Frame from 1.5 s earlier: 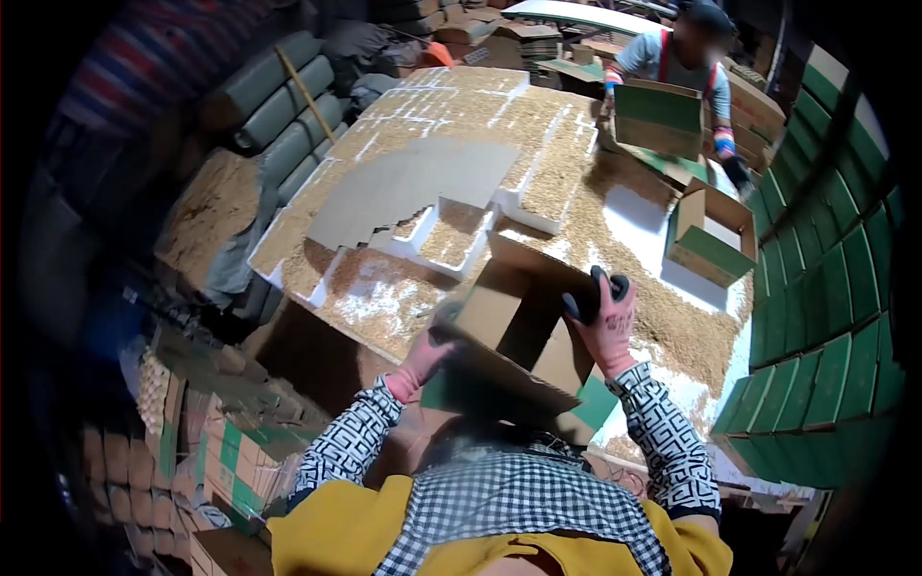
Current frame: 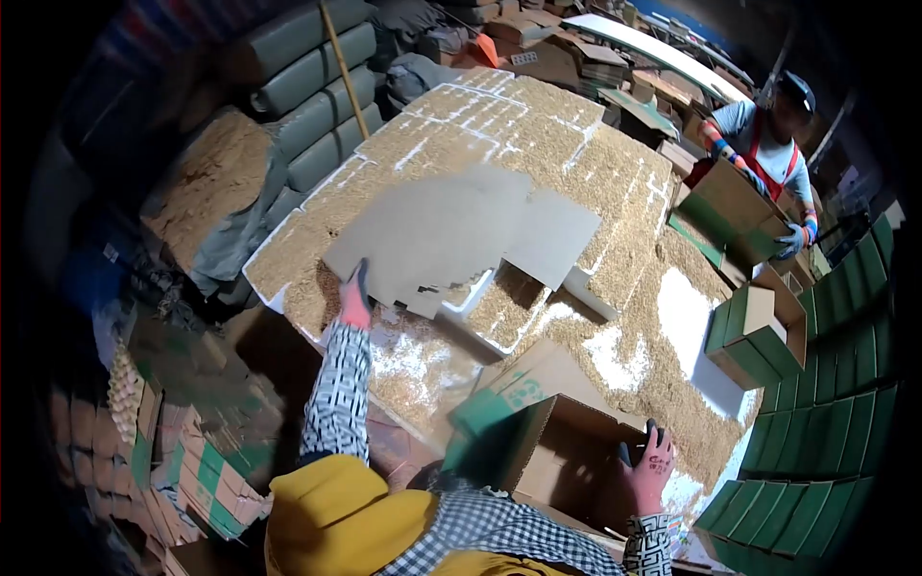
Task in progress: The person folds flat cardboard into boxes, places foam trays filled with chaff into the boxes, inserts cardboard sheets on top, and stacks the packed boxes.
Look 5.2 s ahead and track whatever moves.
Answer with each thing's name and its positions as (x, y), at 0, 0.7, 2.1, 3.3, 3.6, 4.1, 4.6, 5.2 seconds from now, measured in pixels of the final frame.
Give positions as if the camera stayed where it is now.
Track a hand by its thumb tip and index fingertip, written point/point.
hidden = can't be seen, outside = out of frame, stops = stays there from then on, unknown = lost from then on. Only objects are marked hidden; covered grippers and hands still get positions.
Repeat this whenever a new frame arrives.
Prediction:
green and brown cardboard box: (573, 464) (590, 450) (591, 468) (623, 496) (623, 496) (609, 482) (589, 471) hidden
foam tray filled with chaff: (396, 300) (449, 278) (575, 469) (575, 469) (575, 469) hidden hidden hidden
cardboard sheet: hidden (561, 253) (581, 295) (575, 379) (617, 418) (574, 464) (553, 460) hidden
bunch of grey cardboard sheets: (418, 238) (636, 274) stops
small colorful label: hidden hidden hidden (607, 455) (602, 475) hidden hidden hidden
left hand: (373, 265)/(369, 258) (458, 285)/(441, 288) (564, 311)/(544, 305) (542, 431)/(559, 418) (542, 465)/(565, 456) (543, 458)/(563, 419) (534, 456)/(519, 424) unknown
right hand: (624, 452)/(655, 426) (624, 439)/(660, 416) (611, 482)/(641, 464) (603, 471)/(613, 464) (647, 480)/(659, 451) (596, 502)/(597, 488) (605, 482)/(623, 456) unknown

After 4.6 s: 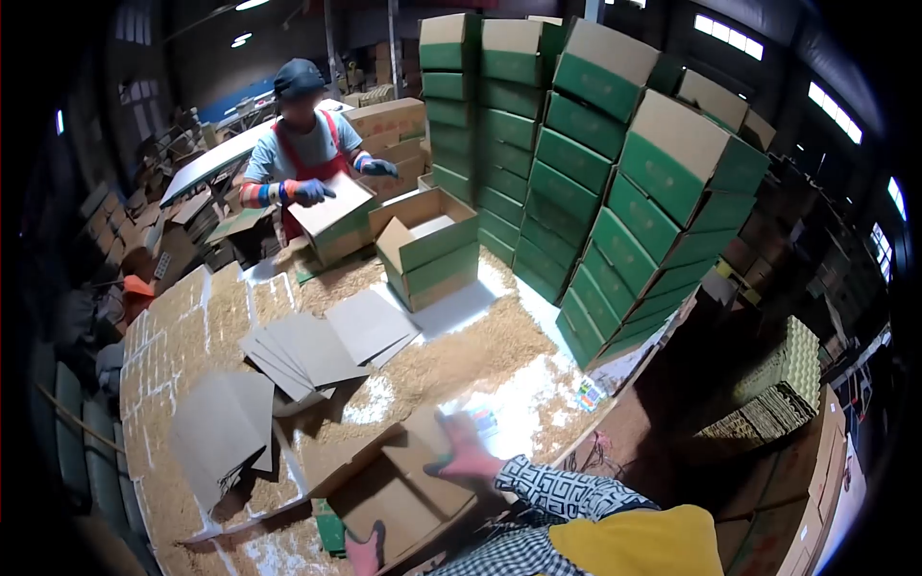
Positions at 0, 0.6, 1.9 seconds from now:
green and brown cardboard box: (401, 497) (776, 100) (684, 130)
stack of green boxes: (651, 245) (651, 245) (646, 215)
left hand: (378, 527)/(351, 522) (699, 189)/(682, 132) (634, 320)/(602, 306)
right hand: (429, 483)/(424, 452) (825, 155)/(817, 134) (734, 165)/(742, 152)

